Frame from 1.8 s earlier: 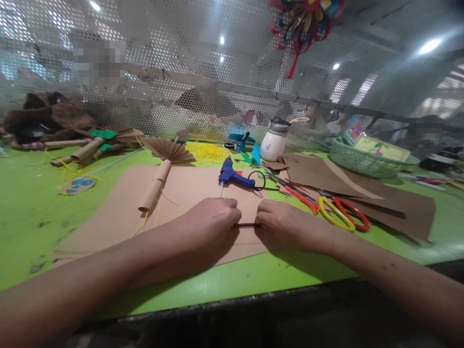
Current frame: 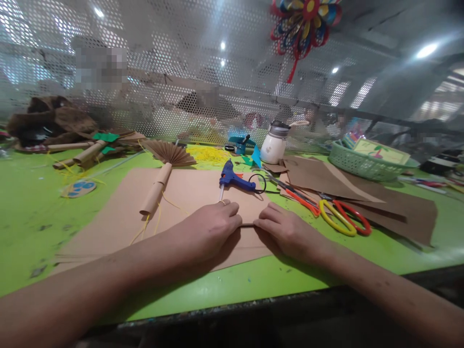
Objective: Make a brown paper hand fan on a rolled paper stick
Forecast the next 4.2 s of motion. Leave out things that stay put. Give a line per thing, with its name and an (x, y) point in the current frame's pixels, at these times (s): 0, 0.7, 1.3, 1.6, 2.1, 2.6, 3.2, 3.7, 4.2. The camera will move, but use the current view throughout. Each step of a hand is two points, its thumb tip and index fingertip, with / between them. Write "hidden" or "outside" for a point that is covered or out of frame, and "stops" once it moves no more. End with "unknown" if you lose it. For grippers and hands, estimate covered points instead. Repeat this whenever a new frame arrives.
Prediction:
pleated brown paper strip: (247, 224) (231, 201) (238, 205) (236, 208) (236, 206) (239, 201) (240, 198) (238, 204) (238, 195)
left hand: (234, 229)/(235, 238) (234, 203)/(229, 218) (242, 204)/(242, 223) (243, 207)/(240, 222) (241, 208)/(241, 222) (243, 205)/(237, 221) (239, 208)/(242, 218) (234, 218)/(240, 223) (229, 202)/(223, 215)
right hand: (263, 229)/(256, 232) (240, 210)/(229, 190) (240, 205)/(242, 206) (238, 204)/(239, 203) (235, 202)/(243, 206) (248, 190)/(244, 210) (252, 184)/(248, 196) (239, 202)/(243, 209) (250, 190)/(247, 201)

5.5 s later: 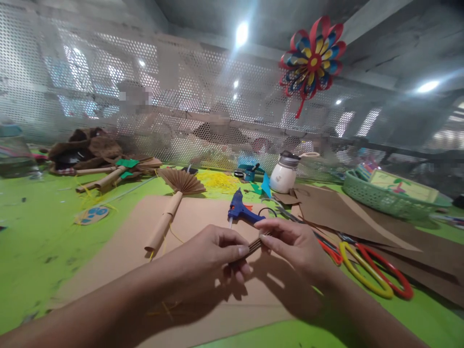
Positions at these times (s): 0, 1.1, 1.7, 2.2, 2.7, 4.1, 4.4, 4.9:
pleated brown paper strip: (250, 248) (250, 238) (250, 235) (248, 237) (245, 238) (208, 221) (205, 222) (200, 226)
left hand: (256, 250)/(258, 268) (251, 240)/(255, 248) (246, 238)/(243, 244) (244, 230)/(241, 241) (244, 232)/(240, 240) (208, 203)/(204, 213) (230, 225)/(219, 237) (244, 301)/(240, 308)
right hand: (263, 240)/(257, 230) (265, 237)/(258, 229) (261, 236)/(256, 225) (261, 239)/(256, 227) (261, 237)/(255, 226) (319, 179)/(318, 180) (317, 189)/(318, 184) (284, 204)/(284, 197)

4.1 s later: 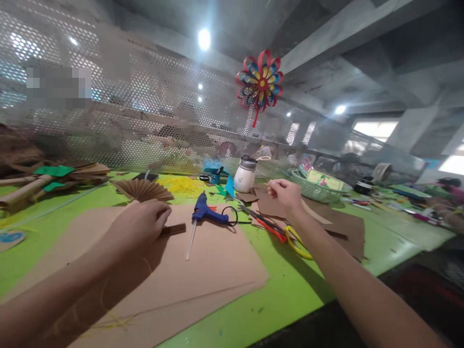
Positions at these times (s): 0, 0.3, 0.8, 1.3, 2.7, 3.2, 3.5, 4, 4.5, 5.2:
pleated brown paper strip: (169, 230) (164, 231) (152, 234) stops
small brown paper square: (247, 197) (247, 197) (247, 197) (240, 199) (182, 231) (191, 238) (192, 236) (194, 235) (184, 247) (190, 246)
left hand: (169, 211)/(164, 222) (191, 230)/(180, 243) (205, 296)/(201, 303) (210, 296)/(198, 304) (199, 225)/(202, 233) (201, 229)/(208, 227) (200, 228)/(208, 224) (197, 225)/(208, 226) (209, 232)/(193, 255) (208, 237)/(201, 256)
right hand: (268, 180)/(268, 182) (268, 189)/(269, 185) (245, 205)/(244, 199) (247, 202)/(247, 197) (218, 220)/(217, 227) (216, 227)/(213, 227) (216, 229)/(211, 223) (219, 230)/(215, 225) (215, 237)/(210, 235) (211, 232)/(214, 245)

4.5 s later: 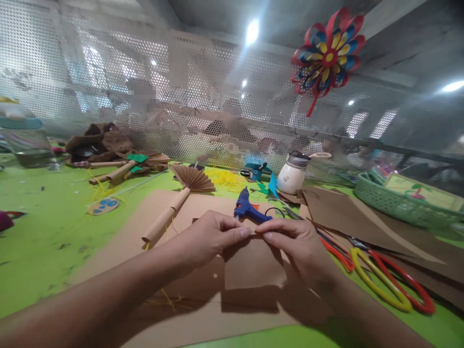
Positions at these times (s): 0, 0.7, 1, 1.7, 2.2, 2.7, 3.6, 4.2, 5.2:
small brown paper square: (253, 260) (252, 258) (252, 259) (250, 267) (252, 279) (256, 285) (255, 269) (264, 267) (251, 277)
left hand: (259, 231)/(239, 252) (256, 236)/(246, 253) (256, 236)/(245, 255) (255, 243)/(247, 260) (250, 254)/(246, 268) (254, 262)/(250, 272) (251, 248)/(239, 259) (250, 249)/(242, 260) (252, 251)/(244, 261)
right hand: (263, 237)/(258, 234) (260, 231)/(262, 246) (258, 233)/(261, 243) (253, 238)/(256, 249) (256, 250)/(260, 262) (258, 257)/(260, 262) (263, 234)/(267, 241) (261, 233)/(272, 241) (250, 247)/(256, 256)

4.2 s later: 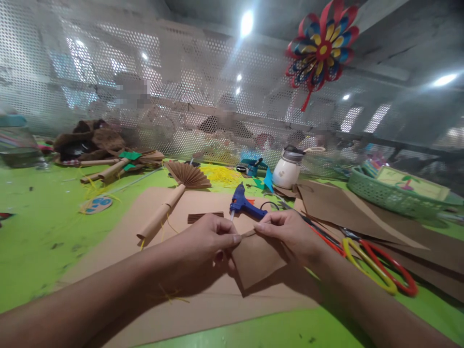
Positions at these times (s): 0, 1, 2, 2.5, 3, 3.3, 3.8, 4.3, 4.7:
small brown paper square: (257, 259) (245, 270) (257, 249) (245, 257) (248, 255) (248, 247) (248, 249) (250, 249) (249, 243)
left hand: (244, 243)/(237, 253) (246, 245)/(239, 254) (242, 230)/(244, 232) unknown
right hand: (255, 227)/(265, 235) (244, 241)/(250, 250) (273, 214)/(258, 210) (259, 240)/(260, 246) (250, 239)/(250, 238) (254, 229)/(255, 226) (254, 230)/(255, 223) (253, 232)/(258, 225) (255, 231)/(253, 230)

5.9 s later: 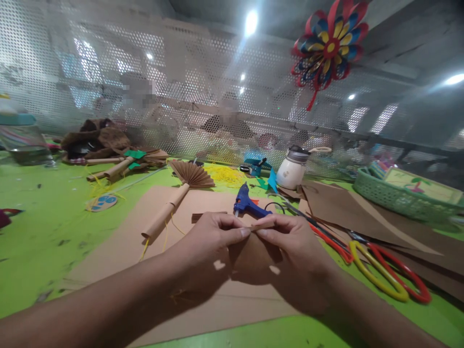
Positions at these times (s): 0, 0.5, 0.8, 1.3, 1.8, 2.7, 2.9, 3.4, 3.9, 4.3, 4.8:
small brown paper square: (253, 246) (251, 232) (254, 238) (254, 239) (254, 248) (254, 242) (257, 236) (258, 233) (257, 233) (258, 232) (256, 236)
left hand: (254, 234)/(251, 242) (247, 227)/(247, 237) (249, 233)/(258, 244) (246, 238)/(254, 238) (250, 239)/(247, 252) (254, 231)/(252, 245) (250, 227)/(254, 224) (245, 226)/(254, 205) (235, 225)/(254, 229) (237, 222)/(251, 229) (248, 224)/(243, 242)
right hand: (258, 232)/(255, 229) (276, 207)/(267, 207) (255, 232)/(254, 232) (261, 227)/(261, 231) (256, 234)/(257, 241) (262, 222)/(263, 231) (268, 213)/(270, 223) (270, 215)/(273, 223) (272, 215)/(276, 222) (272, 214)/(275, 220) (270, 215)/(271, 224)

